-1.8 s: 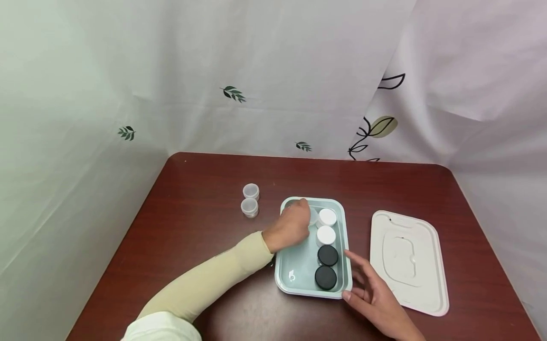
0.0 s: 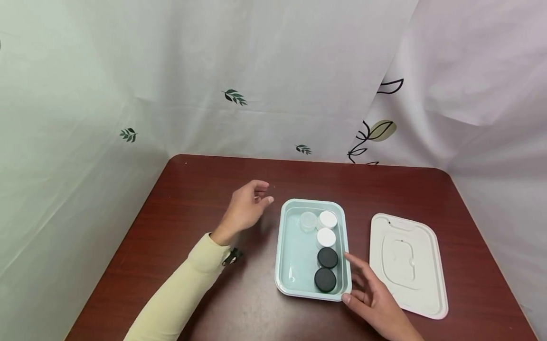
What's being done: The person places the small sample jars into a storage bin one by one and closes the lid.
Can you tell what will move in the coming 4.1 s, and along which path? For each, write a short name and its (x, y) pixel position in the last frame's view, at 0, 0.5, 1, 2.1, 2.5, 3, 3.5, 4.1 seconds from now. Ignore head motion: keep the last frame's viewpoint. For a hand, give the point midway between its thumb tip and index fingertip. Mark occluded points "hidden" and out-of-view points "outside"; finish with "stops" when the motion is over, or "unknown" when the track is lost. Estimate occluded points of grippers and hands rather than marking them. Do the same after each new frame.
small clear plastic jar: (250, 210) (250, 210) (249, 209) (245, 206) (252, 204) (278, 209) (303, 221) (310, 234)
left hand: (266, 193) (242, 197) (243, 208) (241, 207) (247, 206) (275, 211) (298, 222) (308, 237)

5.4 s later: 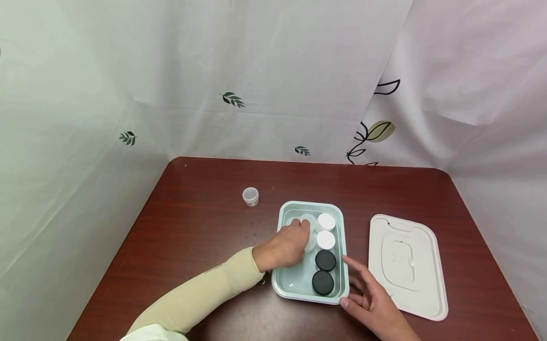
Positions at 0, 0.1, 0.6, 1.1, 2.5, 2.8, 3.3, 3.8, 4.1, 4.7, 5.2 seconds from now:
small clear plastic jar: (250, 196) (250, 196) (250, 196) hidden (251, 197) (251, 197) (250, 196) (259, 203) (272, 215) (298, 249) (305, 261)
left hand: (298, 244) (299, 244) (300, 229) (269, 197) (246, 197) (246, 198) (245, 197) (255, 205) (268, 219) (293, 255) (301, 266)

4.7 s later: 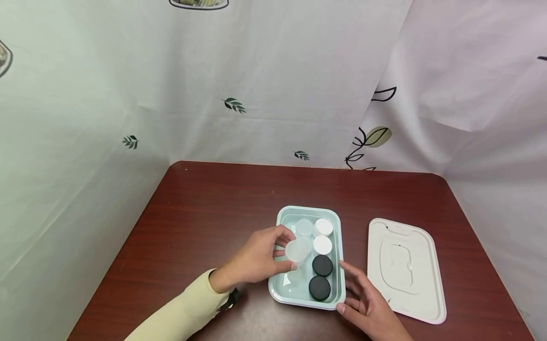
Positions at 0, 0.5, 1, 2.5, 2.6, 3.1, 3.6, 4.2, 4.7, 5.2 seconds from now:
small clear plastic jar: (297, 251) (304, 264) (305, 268) stops
left hand: (292, 258) (300, 269) (300, 273) (294, 275) (295, 275) (327, 275) (369, 292) (379, 292) (373, 285) (373, 283)
right hand: (337, 287) (338, 287) (338, 287) (337, 287) (337, 287) (352, 284) (404, 287) (443, 287) (456, 290) (451, 296)

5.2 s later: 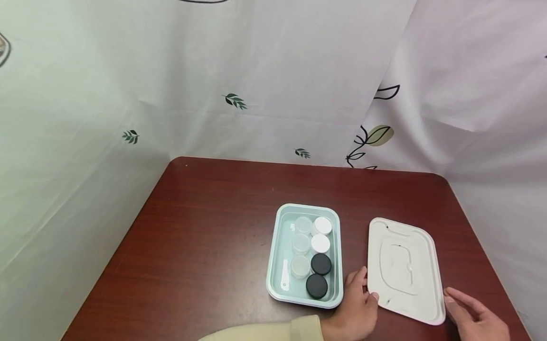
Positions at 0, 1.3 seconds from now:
white plastic bin lid: (404, 269) (427, 261)
left hand: (371, 283) (382, 275)
right hand: (450, 297) (496, 287)

